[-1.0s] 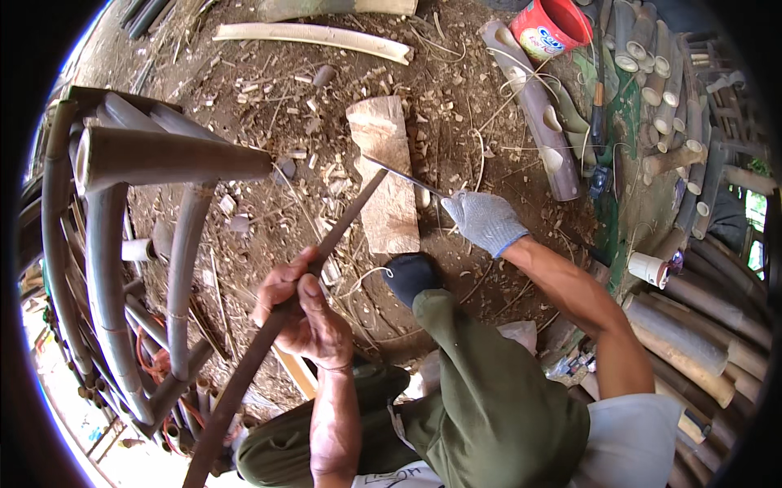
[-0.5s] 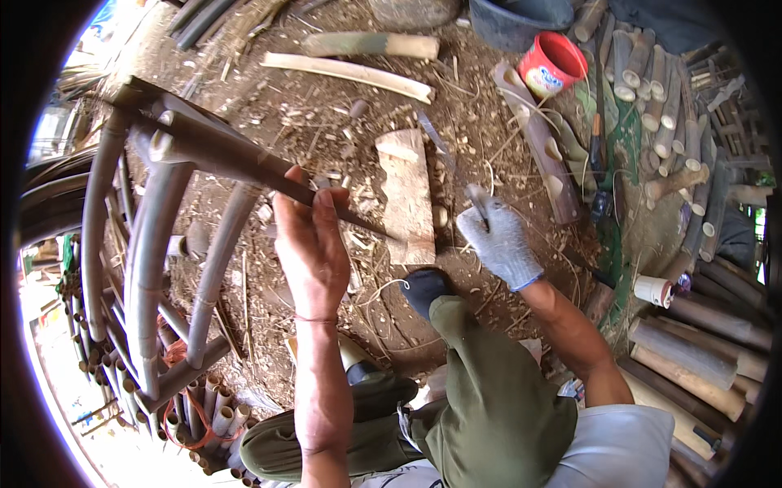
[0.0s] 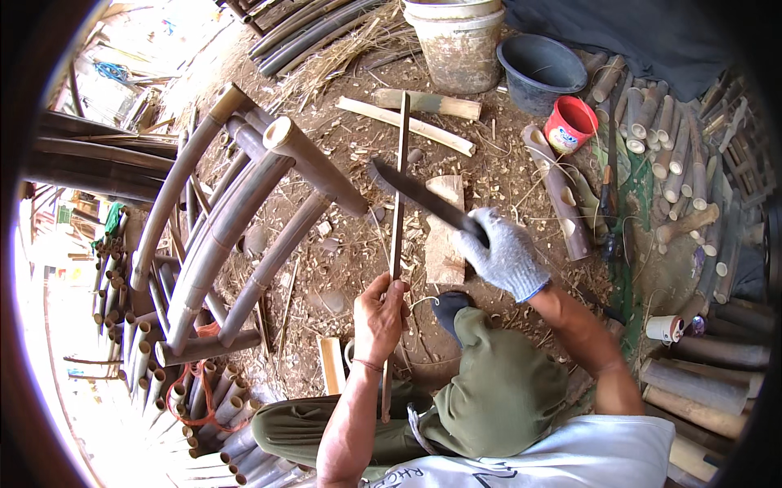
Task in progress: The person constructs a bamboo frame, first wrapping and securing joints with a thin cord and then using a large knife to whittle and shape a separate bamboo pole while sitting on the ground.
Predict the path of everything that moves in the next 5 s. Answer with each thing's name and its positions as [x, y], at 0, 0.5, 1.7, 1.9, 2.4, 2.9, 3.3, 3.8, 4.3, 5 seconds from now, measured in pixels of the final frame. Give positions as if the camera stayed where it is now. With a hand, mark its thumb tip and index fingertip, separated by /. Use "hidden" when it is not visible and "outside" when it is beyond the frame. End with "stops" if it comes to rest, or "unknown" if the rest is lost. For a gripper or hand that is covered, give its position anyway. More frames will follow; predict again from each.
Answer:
long thin bamboo strip: [397, 250] [411, 262] [404, 239] [403, 248] [399, 276] [413, 276] [427, 298] [417, 250] [441, 293] [419, 287]
large knife with dark blade: [434, 204] [424, 219] [416, 267] [412, 253] [513, 120] [409, 221] [408, 240] [407, 266] [489, 137] [449, 173]
left hand: [399, 278]/[408, 287] [409, 324]/[407, 309] [402, 273]/[419, 278] [399, 279]/[406, 265] [372, 373]/[389, 354] [395, 302]/[413, 278] [388, 371]/[409, 349] [411, 282]/[421, 261] [417, 369]/[421, 344] [395, 290]/[402, 268]
right hand: [455, 238]/[472, 226] [446, 244]/[466, 243] [441, 293]/[466, 275] [436, 279]/[459, 262] [523, 149]/[530, 178] [442, 251]/[468, 243] [492, 178]/[509, 179] [438, 289]/[464, 269] [505, 166]/[517, 182] [426, 201]/[427, 215]

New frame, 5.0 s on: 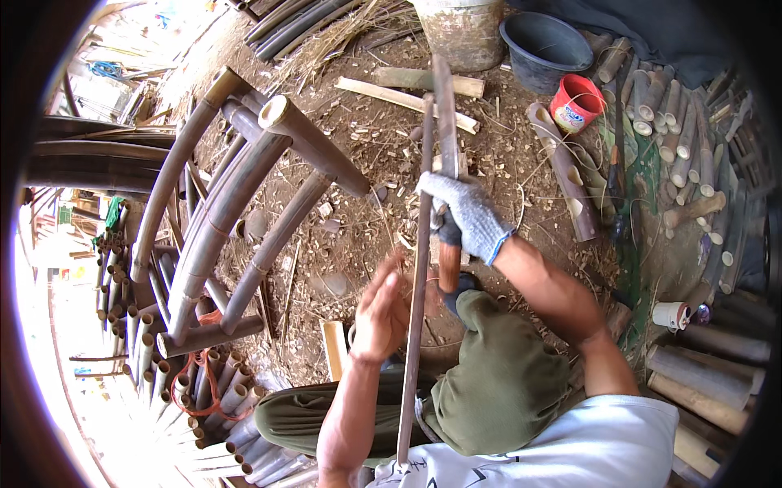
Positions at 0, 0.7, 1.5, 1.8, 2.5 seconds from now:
long thin bamboo strip: [420, 268] [406, 263] [422, 279] [410, 248] [434, 256]
large knife with dark blade: [448, 149] [420, 202] [441, 230] [483, 125] [465, 151]
left hand: [395, 272]/[401, 249] [406, 324]/[402, 305] [401, 356]/[399, 334] [392, 316]/[405, 302] [415, 330]/[420, 306]
right hand: [425, 178]/[427, 193] [438, 227]/[464, 222] [474, 229]/[493, 208] [506, 160]/[514, 172] [481, 183]/[501, 190]

